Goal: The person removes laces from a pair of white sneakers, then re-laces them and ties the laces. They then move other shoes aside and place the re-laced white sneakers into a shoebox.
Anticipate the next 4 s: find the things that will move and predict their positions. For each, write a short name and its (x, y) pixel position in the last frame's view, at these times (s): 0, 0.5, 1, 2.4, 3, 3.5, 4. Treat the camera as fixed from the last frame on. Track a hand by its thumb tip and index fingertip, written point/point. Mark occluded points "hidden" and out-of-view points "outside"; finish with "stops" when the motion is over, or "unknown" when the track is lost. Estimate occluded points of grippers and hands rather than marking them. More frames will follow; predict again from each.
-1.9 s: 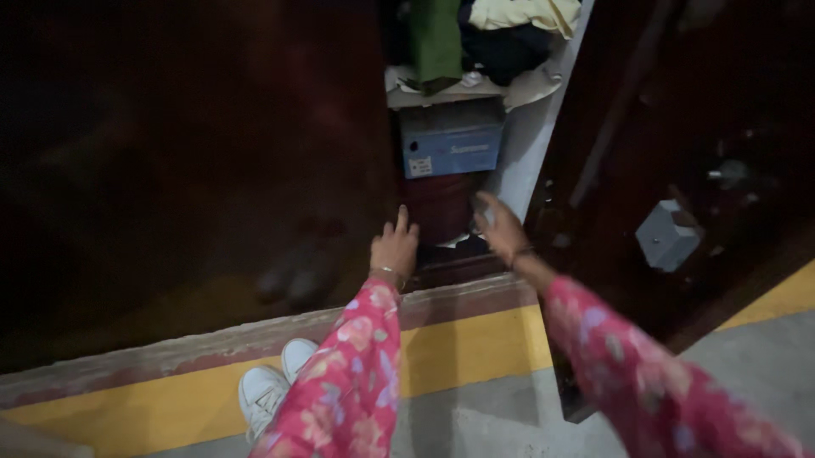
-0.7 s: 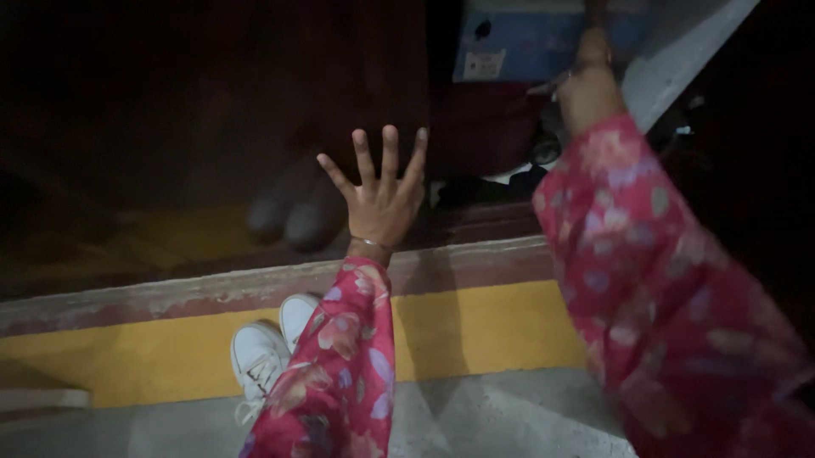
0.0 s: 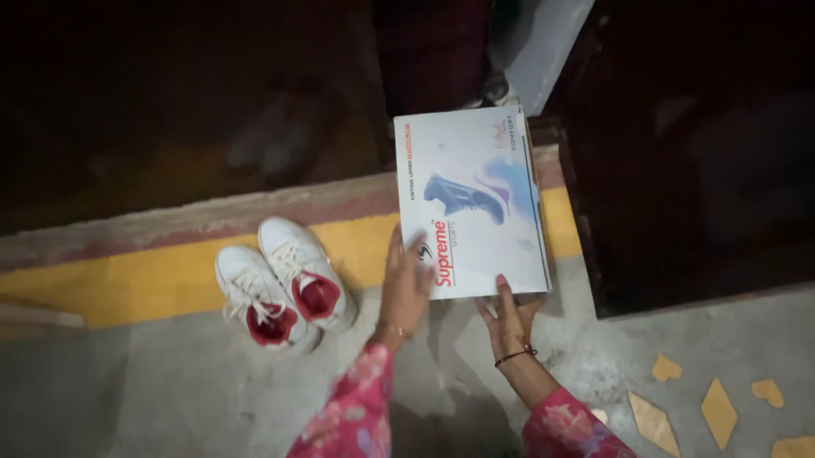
Supreme cardboard shoebox: (471, 204) (452, 233) (453, 234) (435, 282) (450, 269) (443, 291) (413, 312)
white sneaker with red lining: (261, 300) (261, 300) (261, 300) (235, 287) (236, 305) (178, 397) (89, 308)
white sneaker with red lining: (306, 272) (306, 272) (306, 272) hidden (311, 335) (127, 357) (186, 275)
left hand: (431, 257)/(411, 226) (449, 326)/(416, 278) (446, 324)/(405, 278) (318, 306)/(305, 296) (306, 334)/(280, 320) (139, 383)/(126, 409) (256, 375)/(201, 385)
right hand: (497, 281)/(534, 274) (515, 284)/(528, 258) (521, 276)/(519, 256) (446, 363)/(433, 344) (463, 349)/(445, 340) (429, 369)/(416, 355) (380, 371)/(368, 350)

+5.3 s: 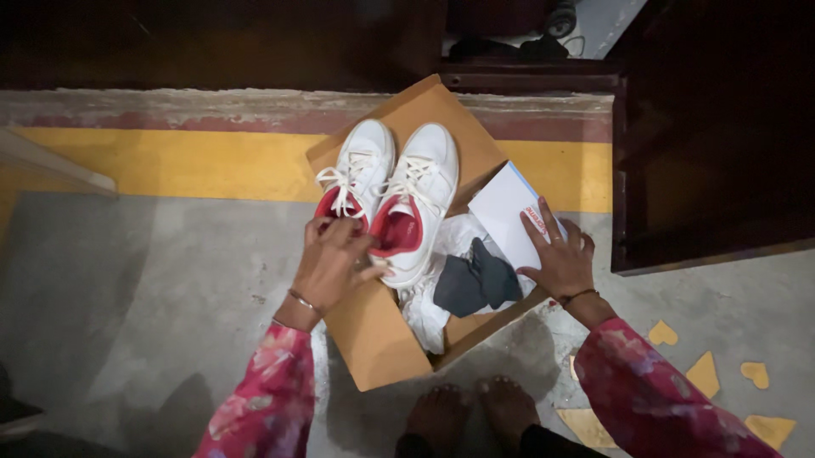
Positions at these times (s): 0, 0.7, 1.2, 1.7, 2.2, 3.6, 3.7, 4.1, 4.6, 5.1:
white sneaker with red lining: (355, 181) (366, 194) (366, 198) (366, 201) (370, 206) (382, 227) stops
white sneaker with red lining: (415, 204) (428, 214) (428, 213) (430, 216) (520, 190) (545, 184) stops
dark gray sock: (458, 288) (458, 288) (458, 288) (458, 288) (458, 288) (458, 288) (458, 288) (459, 274) (454, 287) (277, 279)
dark gray striped sock: (495, 275) (495, 275) (495, 275) (495, 275) (495, 275) (495, 275) (495, 275) (486, 255) (496, 265) (449, 278)
left hand: (387, 275)/(374, 243) (395, 299)/(392, 272) (398, 302)/(395, 265) (388, 295)/(394, 264) (361, 286)/(385, 254) (445, 322)/(440, 311) (439, 315)/(436, 307) (432, 285)/(437, 255) (434, 279)/(444, 256) (288, 251)/(308, 251)
right hand: (521, 277)/(525, 217) (514, 294)/(513, 221) (506, 285)/(495, 230) (431, 270)/(457, 212) (577, 206)/(549, 171) (503, 313)/(475, 288) (494, 301)/(473, 274) (487, 289)/(472, 255) (518, 243)/(494, 226) (495, 209)/(473, 223)

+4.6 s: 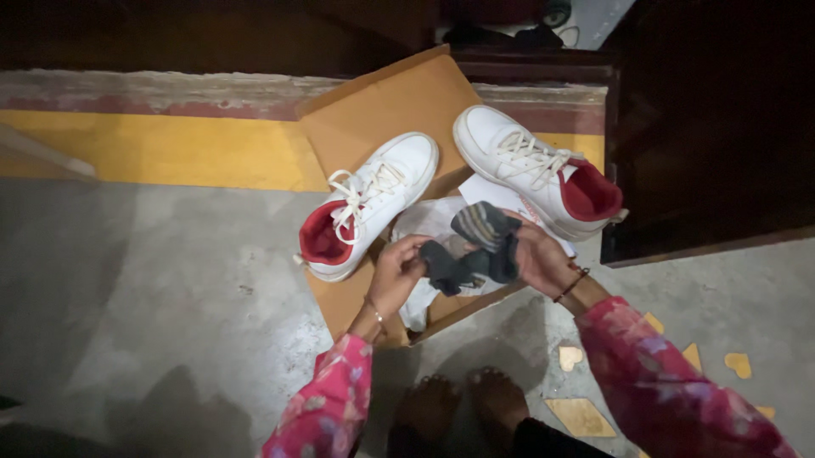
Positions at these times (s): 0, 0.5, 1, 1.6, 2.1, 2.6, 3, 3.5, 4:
white sneaker with red lining: (368, 206) (368, 206) (360, 190) (360, 184) (370, 188) (373, 186) (368, 203) stops
dark gray sock: (446, 267) (289, 248) (274, 235) (311, 221) (319, 226) (328, 230) (335, 233) (343, 236) (343, 236)
dark gray striped sock: (490, 237) (476, 238) (311, 248) hidden hidden hidden (397, 225) (537, 194) (698, 153)
left hand: (425, 267)/(435, 244) (276, 235)/(297, 236) (268, 228)/(275, 224) (354, 266)/(337, 242) (331, 254)/(321, 233) (356, 272)/(345, 233) (345, 258)/(339, 248) (470, 193)/(485, 154) (562, 217)/(584, 163)
right hand: (510, 230)/(487, 213) (488, 196)/(465, 210) (366, 235)/(350, 237) (374, 232)/(365, 228) (370, 233)/(355, 230) (362, 234)/(350, 228) (389, 205)/(371, 168) (504, 172)/(481, 142) (640, 172)/(645, 143)

